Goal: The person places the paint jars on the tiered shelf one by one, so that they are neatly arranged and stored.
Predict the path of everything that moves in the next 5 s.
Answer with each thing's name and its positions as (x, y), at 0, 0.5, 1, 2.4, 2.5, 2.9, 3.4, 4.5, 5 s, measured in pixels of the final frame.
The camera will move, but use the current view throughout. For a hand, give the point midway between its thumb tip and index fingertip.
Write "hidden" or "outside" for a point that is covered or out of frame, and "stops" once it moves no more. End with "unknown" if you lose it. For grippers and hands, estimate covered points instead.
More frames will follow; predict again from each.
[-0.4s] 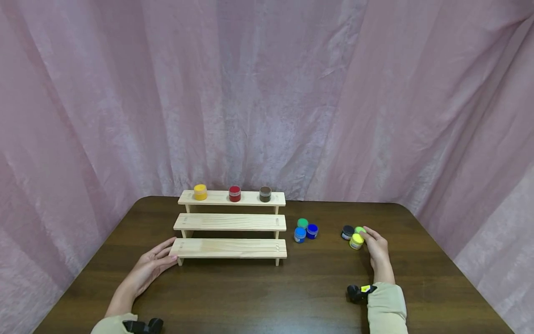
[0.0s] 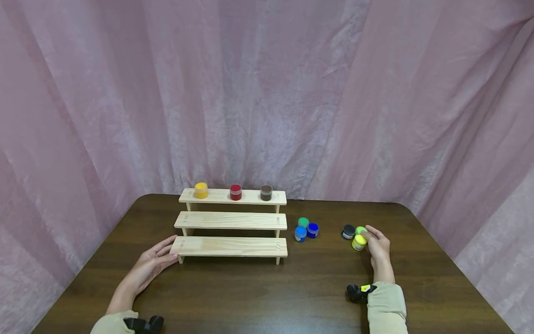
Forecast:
light green paint jar: (360, 232) (360, 232) (361, 232) (356, 218) (354, 217) (343, 214) (317, 211) (250, 212) (215, 209)
right hand: (361, 227) (360, 228) (361, 226) (357, 212) (355, 211) (345, 208) (318, 203) (250, 204) (214, 201)

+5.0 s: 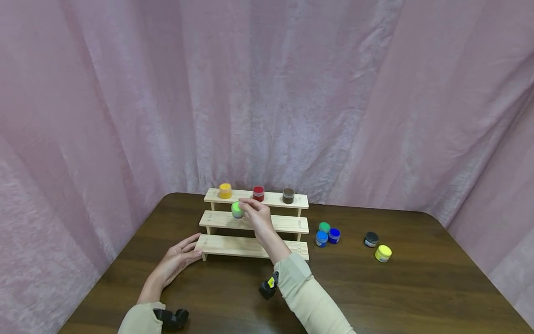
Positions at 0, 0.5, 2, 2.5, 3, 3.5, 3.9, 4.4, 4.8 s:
light green paint jar: (238, 210) (224, 211) (217, 216) stops
right hand: (237, 201) (223, 203) (220, 202) (246, 204) (266, 207) (286, 208) (307, 206) (335, 204) (350, 208)

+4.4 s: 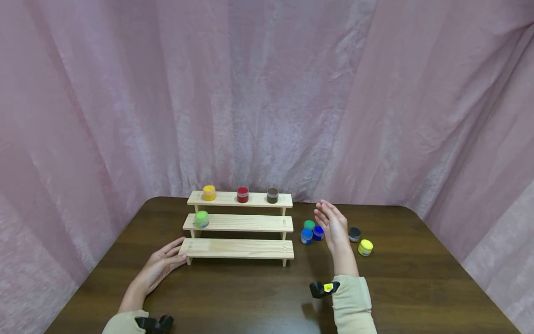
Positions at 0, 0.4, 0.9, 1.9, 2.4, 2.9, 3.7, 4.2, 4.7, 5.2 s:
lemon yellow paint jar: (365, 248) (365, 248) (365, 248) (365, 248) (365, 248) (365, 247) (366, 246) (368, 241) (366, 235) (355, 224)
right hand: (319, 202) (333, 205) (370, 217) (372, 238) (364, 242) (361, 245) (362, 244) (363, 238) (360, 231) (350, 221)

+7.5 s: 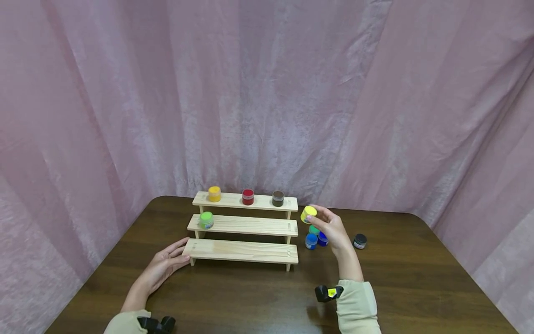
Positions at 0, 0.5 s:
lemon yellow paint jar: (309, 214) (296, 216)
right hand: (306, 210) (293, 211)

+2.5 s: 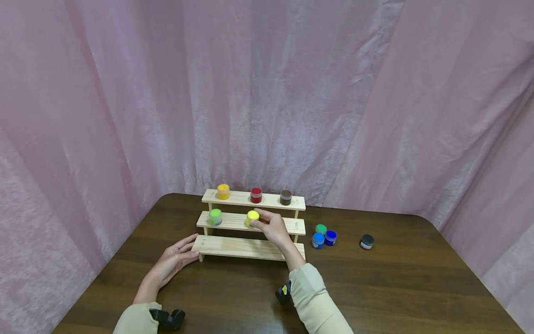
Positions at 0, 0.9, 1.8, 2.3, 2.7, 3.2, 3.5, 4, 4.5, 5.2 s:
right hand: (250, 215) (250, 216) (265, 214) (286, 210) (311, 205) (325, 204) (346, 206) (369, 218) (368, 227) (365, 235)

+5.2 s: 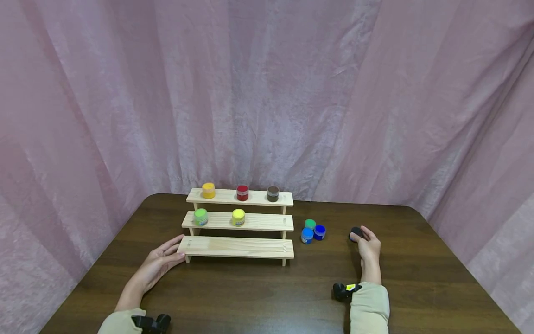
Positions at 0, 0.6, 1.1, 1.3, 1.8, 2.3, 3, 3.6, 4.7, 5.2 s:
black paint jar: (355, 235) (355, 234) (358, 232) (358, 226) (342, 213) (322, 206) (279, 213) (273, 216) stops
right hand: (354, 229) (354, 230) (357, 226) (356, 220) (341, 206) (319, 200) (276, 207) (269, 210) (270, 212) (287, 206)

